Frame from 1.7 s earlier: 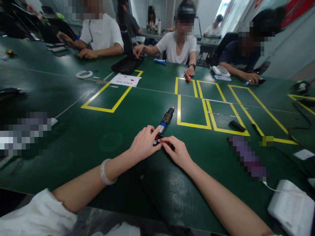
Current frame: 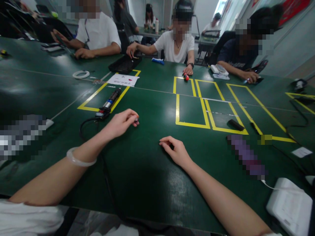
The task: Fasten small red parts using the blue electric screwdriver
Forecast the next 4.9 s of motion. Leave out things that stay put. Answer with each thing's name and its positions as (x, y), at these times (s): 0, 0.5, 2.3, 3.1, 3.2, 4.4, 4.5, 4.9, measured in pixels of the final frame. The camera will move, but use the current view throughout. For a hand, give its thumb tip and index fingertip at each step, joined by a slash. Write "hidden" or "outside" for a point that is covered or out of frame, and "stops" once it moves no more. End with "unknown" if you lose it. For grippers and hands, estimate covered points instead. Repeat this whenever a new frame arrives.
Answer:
blue and black electric screwdriver: (109, 103) (109, 103) hidden (158, 127) (158, 128) (147, 122) (139, 118) (113, 106)
small red part: (136, 123) (161, 142) (159, 142) (159, 143) (158, 143) hidden hidden hidden
left hand: (137, 117)/(137, 118) (164, 138)/(164, 137) unknown

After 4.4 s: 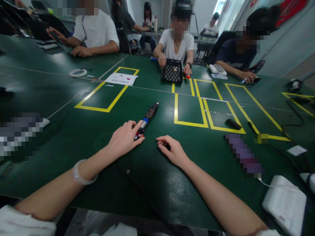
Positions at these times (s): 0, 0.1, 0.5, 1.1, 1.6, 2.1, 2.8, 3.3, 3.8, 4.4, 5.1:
blue and black electric screwdriver: (146, 121) (137, 117) (111, 104) (105, 100) (103, 100) (103, 100) (103, 100) (103, 100) (121, 108) (143, 117) (157, 126)
small red part: hidden hidden hidden hidden (133, 119) (158, 142) stops
left hand: (143, 137)/(143, 122) (136, 132)/(134, 118) (111, 116)/(107, 106) (107, 111)/(99, 107) (133, 114)/(134, 115) (160, 139)/(162, 135) (157, 144)/(157, 142) (124, 117)/(118, 103) unknown

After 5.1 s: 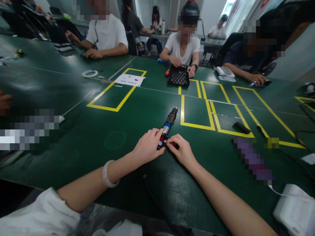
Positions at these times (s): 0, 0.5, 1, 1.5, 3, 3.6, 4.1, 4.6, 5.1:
blue and black electric screwdriver: (167, 127) (167, 126) (143, 113) (113, 101) (112, 101) (112, 101) (119, 103) (123, 104) (159, 121)
left hand: (163, 146)/(163, 130) (165, 142)/(165, 128) (143, 129)/(141, 115) (115, 112)/(109, 103) (169, 142)/(167, 140) (153, 125)/(152, 116) unknown

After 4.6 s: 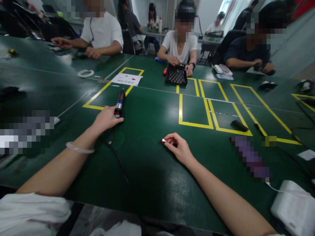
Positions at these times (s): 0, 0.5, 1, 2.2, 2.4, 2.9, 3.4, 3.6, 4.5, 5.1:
blue and black electric screwdriver: (120, 104) (156, 121) (163, 125) (165, 124) (159, 122) (120, 104) (108, 100) stops
small red part: (163, 140) (164, 140) (165, 139) (163, 139) (153, 136) hidden hidden hidden (164, 141) (163, 141)
left hand: (124, 119)/(118, 111) (154, 138)/(154, 124) (160, 145)/(162, 129) (161, 141)/(163, 126) (155, 138)/(156, 123) (121, 116)/(116, 105) (111, 112)/(103, 107) (109, 106)/(104, 105) (165, 140)/(163, 140) (156, 133)/(158, 128)

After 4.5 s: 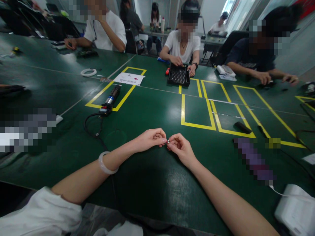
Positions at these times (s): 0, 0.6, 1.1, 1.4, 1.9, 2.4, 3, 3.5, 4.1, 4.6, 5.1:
blue and black electric screwdriver: (111, 100) (111, 100) (110, 99) (118, 102) (154, 120) (165, 127) (166, 127) (145, 115) (115, 98) stops
small red part: (167, 142) (166, 142) (165, 141) (165, 141) (165, 140) (165, 142) (164, 143) hidden hidden (133, 113) (165, 144)
left hand: (168, 141)/(165, 141) (159, 133)/(160, 128) (112, 114)/(106, 105) (123, 117)/(114, 107) (154, 138)/(150, 127) (163, 147)/(162, 135) (164, 143)/(165, 129) (144, 130)/(143, 117) (117, 110)/(112, 101) (134, 109)/(134, 110) (168, 139)/(168, 139)
right hand: (168, 145)/(171, 142) (168, 144)/(169, 140) (168, 143)/(167, 143) (167, 144)/(168, 143) (169, 143)/(168, 144) (168, 145)/(166, 146) (168, 145)/(166, 144) (169, 146)/(165, 144) (168, 147)/(164, 147) (167, 147)/(164, 147) (167, 146)/(168, 143)

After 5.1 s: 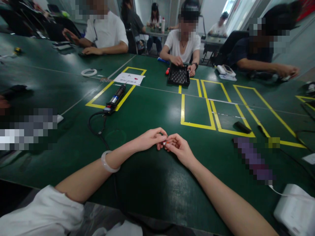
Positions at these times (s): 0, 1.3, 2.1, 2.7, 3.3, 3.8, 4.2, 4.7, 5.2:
blue and black electric screwdriver: (115, 99) (116, 99) (158, 122) (165, 128) (163, 124) (122, 104) (107, 99) (106, 97) (103, 98)
small red part: (164, 143) (163, 143) (165, 140) (164, 142) (157, 139) hidden hidden hidden (162, 138)
left hand: (167, 138)/(168, 138) (118, 111)/(112, 105) (155, 140)/(155, 126) (162, 147)/(162, 132) (158, 140)/(160, 126) (122, 116)/(119, 104) (109, 109)/(103, 100) (113, 105)/(110, 104) (163, 137)/(160, 136)
right hand: (166, 145)/(167, 142) (166, 145)/(166, 144) (168, 143)/(168, 143) (167, 145)/(166, 146) (168, 145)/(165, 143) (168, 145)/(165, 145) (168, 144)/(165, 143) (165, 140)/(164, 137) (163, 138)/(162, 137)

